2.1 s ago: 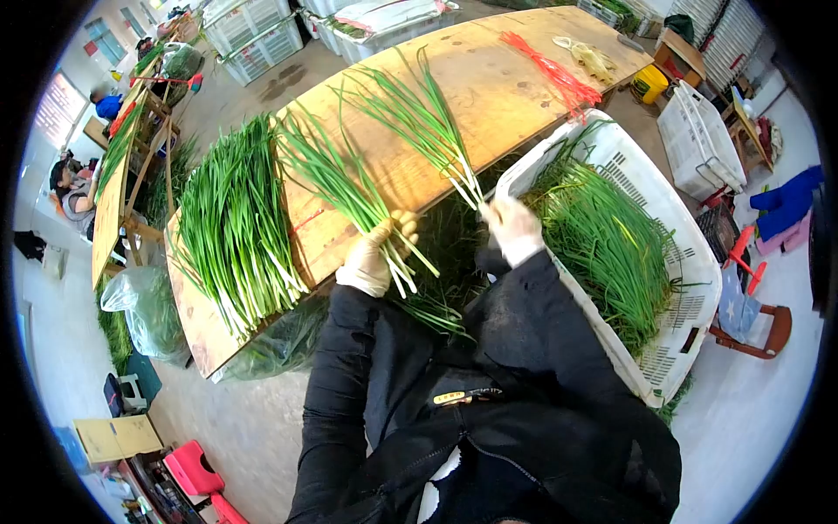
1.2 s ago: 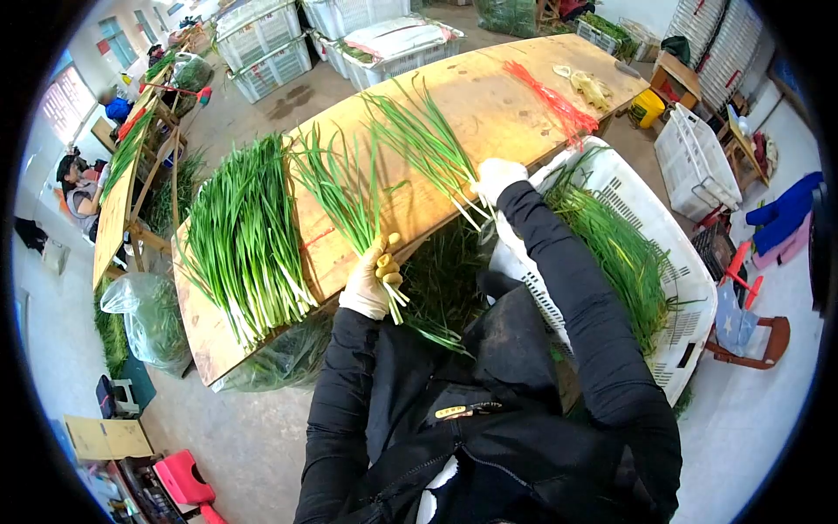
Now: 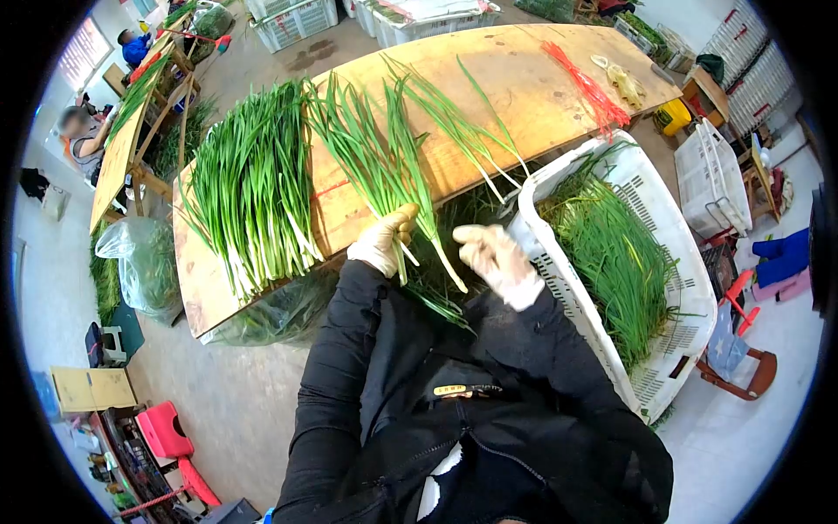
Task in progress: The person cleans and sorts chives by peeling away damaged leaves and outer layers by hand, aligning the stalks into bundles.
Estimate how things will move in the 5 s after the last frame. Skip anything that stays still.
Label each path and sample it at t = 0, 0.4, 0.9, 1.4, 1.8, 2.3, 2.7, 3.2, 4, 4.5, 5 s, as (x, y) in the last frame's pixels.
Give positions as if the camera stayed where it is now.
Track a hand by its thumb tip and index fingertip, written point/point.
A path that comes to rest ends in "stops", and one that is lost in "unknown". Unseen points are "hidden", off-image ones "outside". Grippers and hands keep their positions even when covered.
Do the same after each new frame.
small bunch of cleaned chives: (372, 177) (374, 180) (373, 180) (371, 185) (372, 189) (372, 185) (380, 183) (380, 185) (386, 181) (395, 184) (357, 172)
thick leafy chive stalk: (416, 190) (418, 199) (415, 202) (411, 209) (413, 212) (413, 214) (421, 215) (424, 216) (437, 208) (442, 214) (407, 198)
left hand: (407, 206)/(411, 207) (404, 221)/(409, 221) (399, 220)/(406, 219) (396, 226)/(397, 230) (396, 231)/(397, 235) (399, 228)/(403, 231) (412, 222)/(417, 222) (412, 226)/(417, 225) (418, 218)/(422, 215) (435, 226)/(428, 220) (398, 195)/(397, 195)
right hand: (463, 252)/(460, 240) (444, 183)/(446, 194) (434, 235)/(436, 248) (493, 126)/(482, 138) (440, 207)/(435, 220) (532, 145)/(516, 137) (439, 254)/(435, 233) (439, 166)/(447, 166) (452, 274)/(441, 280) (452, 242)/(452, 246) (464, 340)/(463, 343)

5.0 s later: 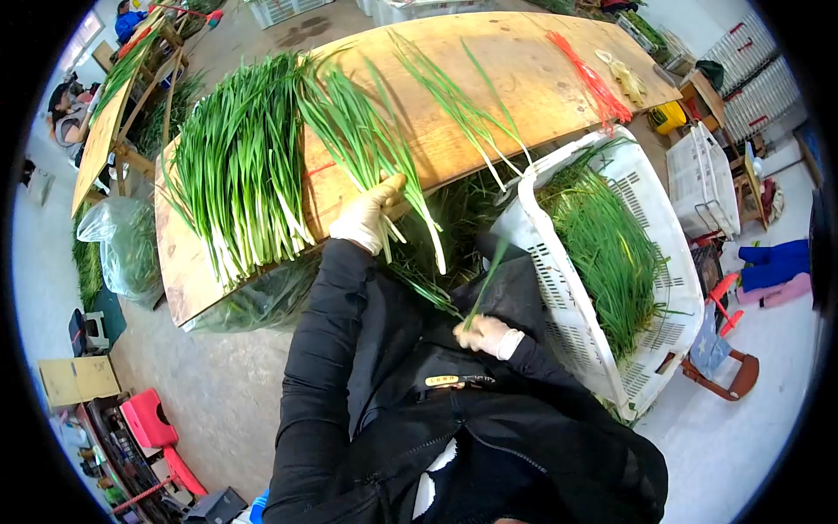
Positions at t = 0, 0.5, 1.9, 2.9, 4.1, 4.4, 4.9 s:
small bunch of cleaned chives: (356, 151) (373, 162) (387, 158) (391, 150) (387, 149) (378, 142) (401, 157)
thick leafy chive stalk: (411, 181) (424, 198) (420, 183) hidden hidden hidden hidden
single chive stalk: (474, 141) (474, 141) (474, 141) (474, 133) (467, 172) (489, 186) (477, 180)
left hand: (400, 178)/(397, 177) (411, 207)/(409, 205) (421, 195)/(430, 187) (413, 184)/(426, 182) (420, 192)/(428, 185) (403, 177)/(416, 177) (431, 200)/(436, 187)
right hand: (459, 329)/(457, 332) (462, 211)/(453, 214) (484, 283)/(480, 282) (489, 181)/(504, 181) (476, 205)/(452, 213) (489, 210)/(461, 210) (486, 229)/(469, 233)

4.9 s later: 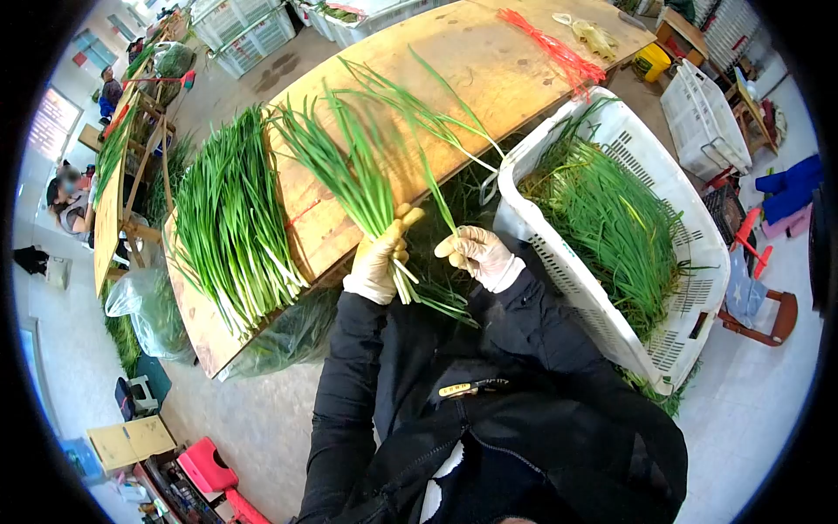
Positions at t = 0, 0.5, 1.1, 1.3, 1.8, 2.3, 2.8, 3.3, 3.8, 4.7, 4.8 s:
small bunch of cleaned chives: (360, 190) (353, 188) (376, 188) (379, 187) (345, 188) (368, 188) (364, 188) (344, 185) (364, 174) (354, 191) (350, 194)
single chive stalk: (436, 194) (382, 223) (411, 197) (412, 199) (370, 192) (399, 196) (391, 193) hidden hidden hidden hidden
single chive stalk: (432, 126) (432, 126) (432, 126) (432, 126) (432, 126) (432, 126) (432, 126) (434, 125) (392, 184) hidden hidden
left hand: (397, 224)/(403, 209) (393, 215)/(398, 210) (419, 219)/(419, 213) (420, 219)/(420, 212) (380, 206)/(388, 202) (409, 214)/(409, 207) (400, 217)/(405, 207) (372, 209)/(381, 197) (411, 205)/(412, 192) (389, 226)/(405, 223) (390, 236)/(414, 241)
right hand: (460, 239)/(446, 246) (458, 278)/(447, 262) (430, 235)/(434, 234) (436, 242)/(443, 237) (476, 310)/(480, 300) (432, 241)/(433, 233) (436, 241)/(426, 254) (486, 182)/(497, 161) (435, 255)/(442, 251) (426, 268)/(442, 271) (448, 239)/(451, 265)

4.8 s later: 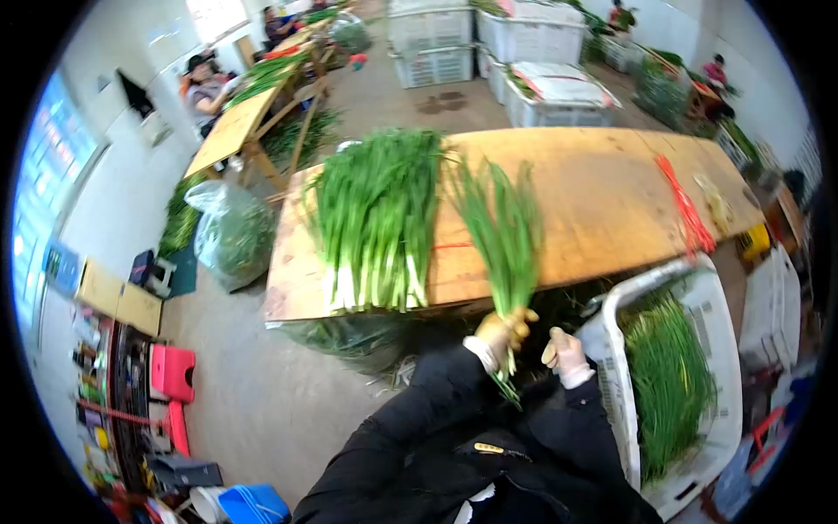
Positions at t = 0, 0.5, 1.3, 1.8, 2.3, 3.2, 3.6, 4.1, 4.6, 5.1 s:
small bunch of cleaned chives: (505, 255) (619, 200) (561, 135) (577, 131) (555, 246) (519, 247) (389, 226) (381, 232) hidden hidden
left hand: (520, 304)/(532, 318) (563, 298)/(558, 249) (571, 227)/(563, 200) (588, 212)/(563, 169) (562, 332)/(523, 305) (495, 326)/(477, 304) (322, 344)/(325, 327) (318, 257)/(319, 245) (378, 277)/(389, 252) (383, 275)/(396, 242)
right hand: (555, 329)/(544, 351) (604, 186)/(597, 211) (512, 268)/(528, 234) (531, 243)/(529, 237) (541, 311)/(524, 309) (504, 216)/(503, 205) (364, 171)/(356, 179) (356, 184)/(350, 190) (357, 175)/(374, 176) (573, 258)/(568, 247)

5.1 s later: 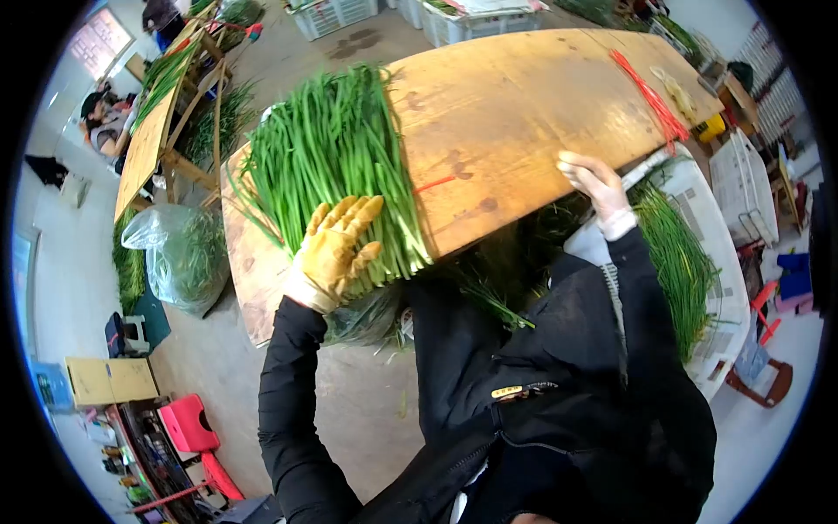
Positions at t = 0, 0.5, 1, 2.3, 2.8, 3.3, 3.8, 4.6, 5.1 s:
large bunch of untrimmed chives: hidden hidden hidden (719, 266) (627, 168) (560, 181) (611, 178) (567, 188) (559, 184)
left hand: (374, 247)/(378, 201) (446, 252)/(451, 213) (674, 302)/(678, 286) (716, 305)/(708, 295) (635, 226)/(637, 230) (584, 260)/(571, 241) (605, 302)/(593, 246) (588, 289)/(590, 275) (590, 289)/(588, 275)
right hand: (580, 168)/(569, 157) (691, 336)/(690, 329) (675, 362)/(699, 334) (722, 323)/(701, 295) (656, 186)/(623, 181) (610, 218)/(597, 204) (619, 238)/(599, 206) (617, 185)/(618, 184) (571, 60)/(581, 65)

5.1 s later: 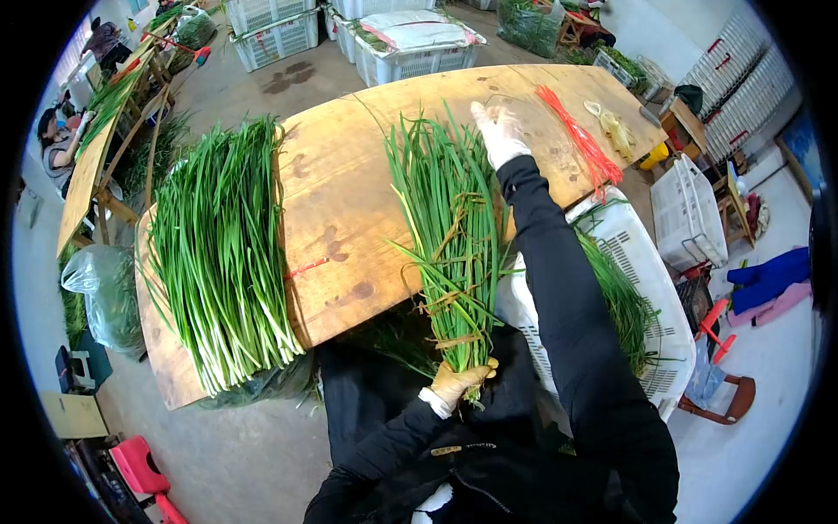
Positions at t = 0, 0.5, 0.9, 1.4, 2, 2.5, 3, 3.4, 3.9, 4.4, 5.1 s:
large bunch of untrimmed chives: (454, 255) (461, 253) (452, 268) (462, 267) (425, 191) (424, 160) (431, 120) (438, 145) (525, 133) (477, 105) (496, 140)
left hand: (487, 370)/(486, 354) (481, 373)/(482, 358) (484, 374)/(482, 359) (475, 384)/(479, 366) (446, 326)/(458, 300) (446, 296)/(449, 265) (442, 298)/(459, 269) (464, 264)/(461, 236) (478, 262)/(473, 230) (508, 34)/outside (587, 6)/outside
right hand: (476, 110)/(490, 113) (543, 21)/(530, 20) (380, 132)/(400, 127) unknown

